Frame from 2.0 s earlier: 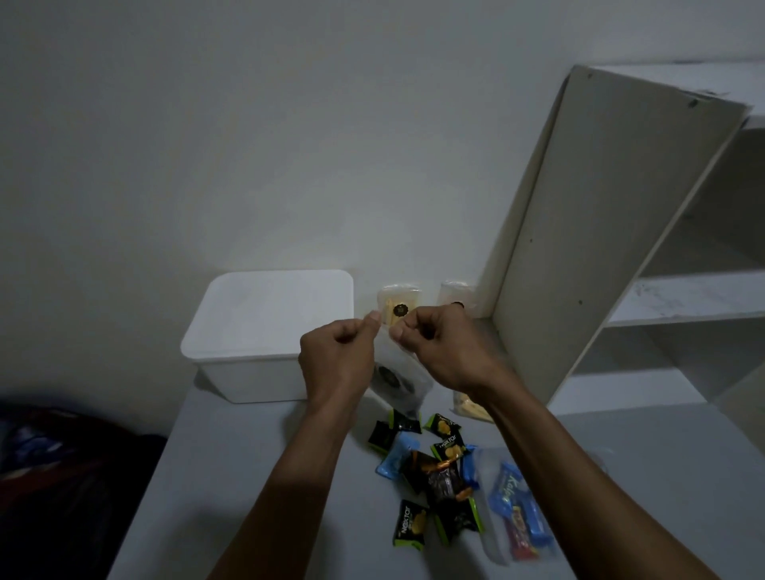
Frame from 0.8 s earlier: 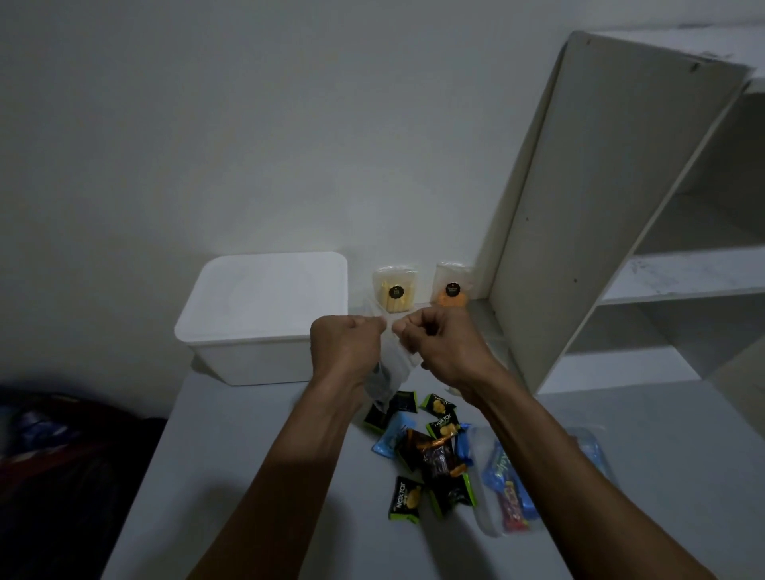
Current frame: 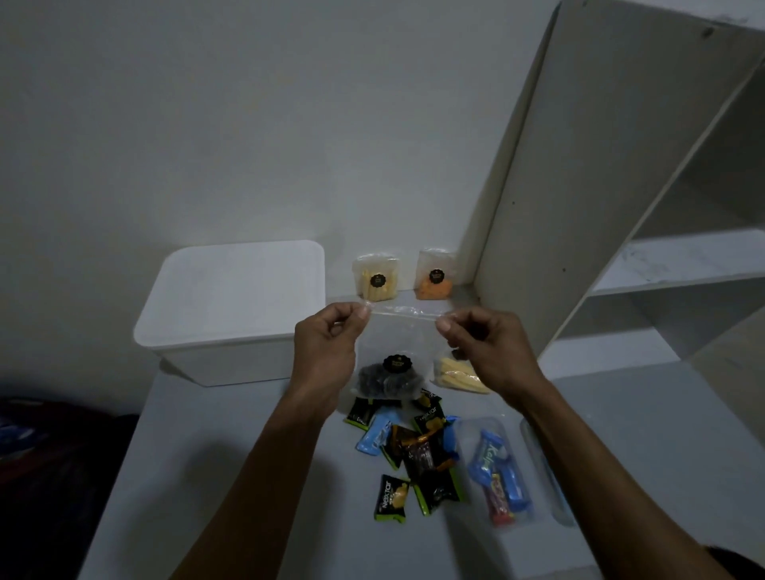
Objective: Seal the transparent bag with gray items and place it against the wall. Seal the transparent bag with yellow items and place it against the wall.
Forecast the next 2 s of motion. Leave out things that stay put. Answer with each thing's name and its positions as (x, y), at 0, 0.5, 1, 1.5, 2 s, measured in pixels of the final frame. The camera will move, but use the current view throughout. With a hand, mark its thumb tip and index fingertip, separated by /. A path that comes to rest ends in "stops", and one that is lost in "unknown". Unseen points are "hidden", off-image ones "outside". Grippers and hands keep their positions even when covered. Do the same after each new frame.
clear zip bag with gray items: (394, 356) (393, 291) (383, 282) stops
left hand: (365, 307)/(370, 307) (370, 267)/(370, 265) (360, 262)/(359, 262) (403, 293)/(394, 298) (438, 345)/(434, 342)
right hand: (441, 323)/(438, 326) (420, 267)/(420, 269) (402, 258)/(403, 261) (461, 315)/(465, 306) (472, 345)/(477, 324)

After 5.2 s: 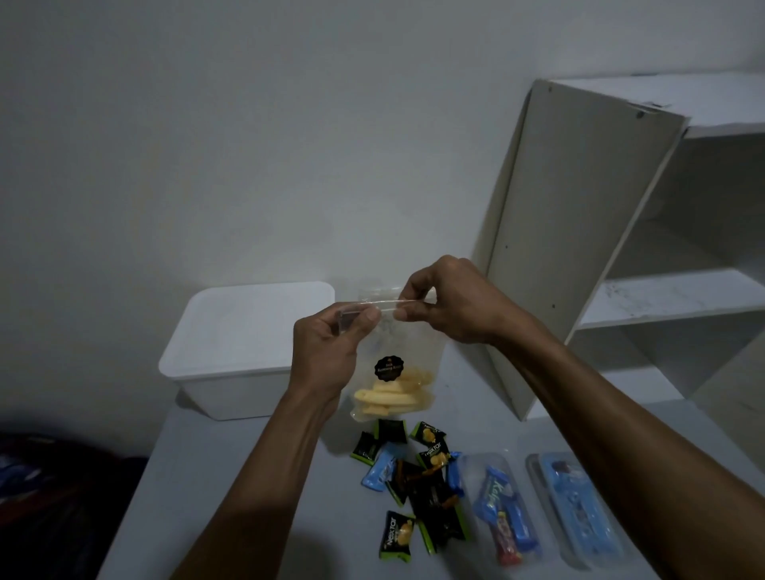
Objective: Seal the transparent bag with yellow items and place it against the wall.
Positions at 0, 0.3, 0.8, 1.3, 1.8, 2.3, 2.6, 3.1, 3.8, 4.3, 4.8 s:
clear zip bag with yellow sticks: (391, 362) (386, 357) (384, 354) (385, 351) (386, 339) (391, 362) (387, 362) (375, 358) (395, 373) (404, 373) (427, 376)
left hand: (375, 312)/(376, 309) (370, 311)/(369, 309) (361, 303)/(359, 300) (356, 302)/(355, 297) (332, 291)/(344, 295) (356, 298)/(366, 300) (366, 300)/(368, 321) (356, 305)/(363, 320) (393, 347)/(399, 361) (365, 324)/(356, 317) (392, 334)/(396, 333)
right hand: (392, 311)/(401, 310) (401, 311)/(405, 310) (401, 298)/(415, 303) (415, 289)/(421, 297) (433, 273)/(429, 289) (387, 305)/(395, 319) (376, 311)/(380, 326) (386, 329)/(386, 339) (408, 339)/(411, 360) (431, 338)/(435, 360) (481, 337)/(477, 345)

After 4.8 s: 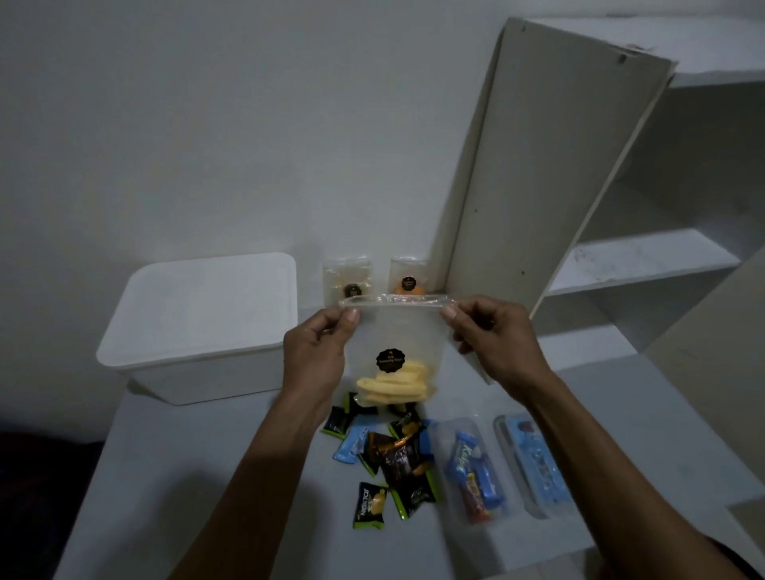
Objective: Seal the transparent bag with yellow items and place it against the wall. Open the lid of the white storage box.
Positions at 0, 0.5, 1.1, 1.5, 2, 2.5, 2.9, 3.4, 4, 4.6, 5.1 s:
clear zip bag with yellow sticks: (393, 353) (415, 297) (412, 288) stops
white storage box lid: (203, 307) (203, 307) (203, 307) (203, 307) (203, 307) (203, 307) (203, 307) (211, 309) (166, 337) (189, 502) (229, 496)
left hand: (355, 311)/(358, 310) (386, 270)/(387, 268) (390, 265)/(388, 266) (393, 266)/(382, 266) (358, 271)/(350, 267) (145, 361)/(135, 351) (135, 320)/(110, 309) (144, 321)/(123, 310) (65, 365)/(35, 344) (94, 555)/(68, 518) (158, 542)/(118, 511)
right hand: (448, 311)/(444, 319) (452, 266)/(449, 270) (439, 262)/(440, 265) (435, 266)/(444, 260) (401, 262)/(412, 250) (266, 340)/(286, 325) (253, 299)/(285, 285) (260, 302)/(288, 285) (218, 336)/(259, 305) (230, 511)/(280, 474) (265, 503)/(309, 472)

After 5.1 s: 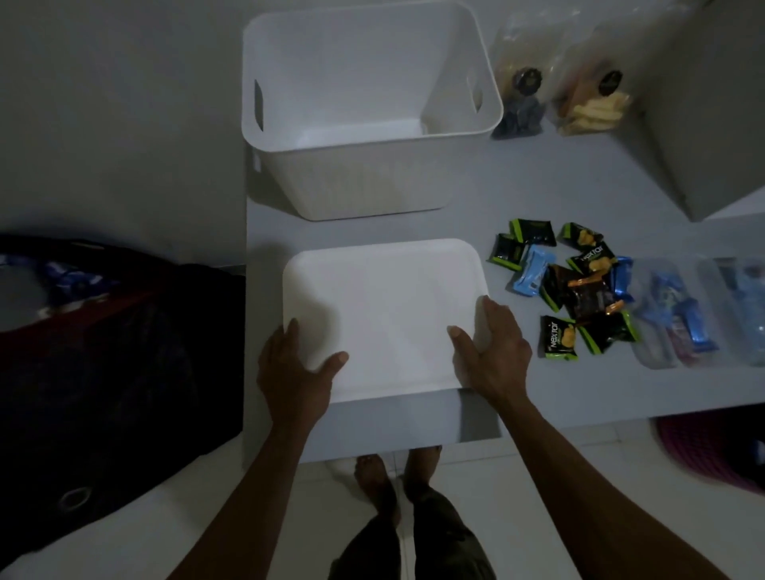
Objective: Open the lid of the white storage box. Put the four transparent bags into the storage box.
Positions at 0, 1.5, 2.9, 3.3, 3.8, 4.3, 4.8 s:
clear zip bag with gray items: (527, 83) (527, 83) (552, 87) outside outside (397, 45) (398, 80)
clear zip bag with yellow sticks: (607, 81) (607, 81) (634, 83) outside outside (404, 100) (402, 115)
white storage box lid: (386, 318) (388, 287) stops
left hand: (342, 354)/(289, 323) (623, 116)/(577, 92) (572, 21)/(561, 32) outside outside outside (400, 7)/(394, 18)
right hand: (457, 328)/(490, 302) (708, 117)/(702, 115) (706, 6)/(700, 10) outside outside (430, 1)/(428, 6) (430, 33)/(436, 41)

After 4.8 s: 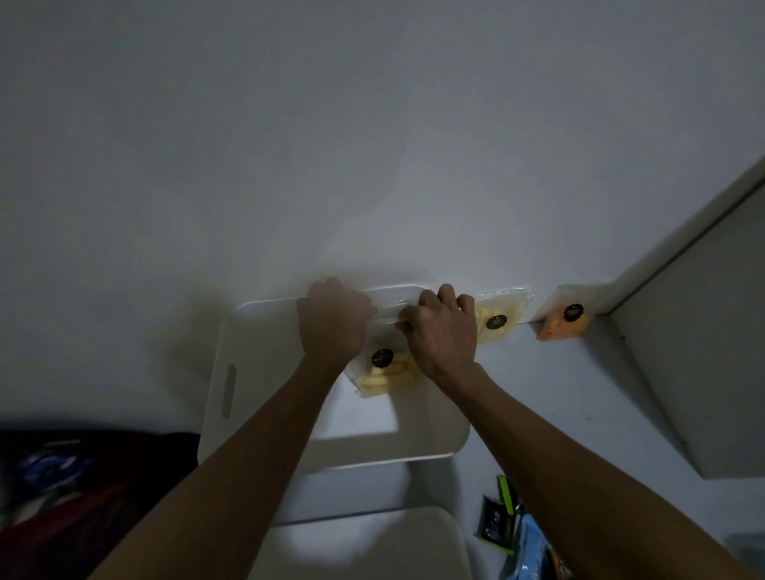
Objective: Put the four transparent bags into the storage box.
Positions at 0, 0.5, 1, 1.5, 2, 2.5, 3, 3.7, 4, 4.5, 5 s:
clear zip bag with pale yellow snacks: (497, 319) (497, 319) (497, 319) (497, 319) (510, 317) (521, 327) (523, 300) (349, 333) (382, 352) (386, 375) (391, 382)
clear zip bag with orange snacks: (569, 313) (569, 313) (569, 313) (569, 313) (570, 314) (583, 324) (635, 303) (397, 394) (390, 404) (401, 408) (405, 398)
left hand: (372, 299)/(368, 301) (361, 298)/(348, 291) (524, 347)/(502, 323) (513, 312)/(504, 295) (503, 307)/(501, 302) (521, 330)/(520, 327) (522, 250)/(515, 252) (331, 291)/(333, 298) (377, 340)/(376, 343) (398, 355)/(391, 357) (390, 340)/(382, 324)
right hand: (402, 317)/(409, 317) (437, 329)/(447, 301) (641, 351)/(655, 322) (636, 296)/(629, 281) (615, 298)/(614, 293) (631, 319)/(630, 308) (686, 251)/(667, 255) (397, 354)/(402, 336) (393, 374)/(391, 368) (398, 379)/(408, 372) (418, 373)/(417, 351)

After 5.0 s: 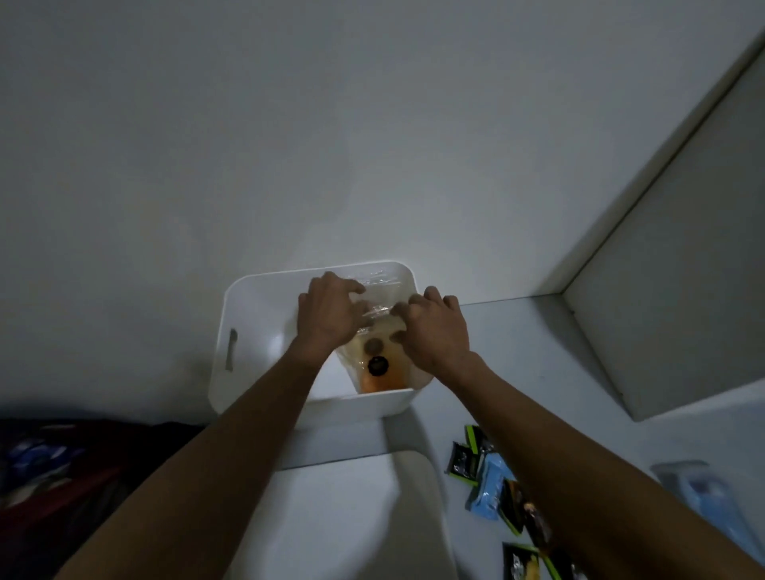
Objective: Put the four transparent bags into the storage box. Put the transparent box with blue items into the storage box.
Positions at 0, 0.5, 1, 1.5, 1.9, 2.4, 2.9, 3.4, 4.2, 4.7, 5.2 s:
clear box with light blue packets: (714, 505) (714, 505) (714, 505) (715, 524) (720, 523) (690, 531) (638, 528) (643, 536) outside outside (293, 327)
clear box with blue and red packets: (624, 519) (624, 519) (624, 519) (624, 519) (624, 519) (624, 519) hidden hidden outside outside (305, 388)
left hand: (372, 300)/(365, 290) (557, 370)/(534, 348) outside outside/(727, 497) outside/(744, 517) outside/(738, 548) outside/(648, 524) outside/(672, 529) outside outside (253, 347)/(209, 291)
right hand: (394, 325)/(394, 309) (619, 402)/(621, 382) outside outside outside outside (746, 571)/(726, 514) (744, 571)/(726, 516) outside/(648, 579) outside (313, 342)/(341, 286)

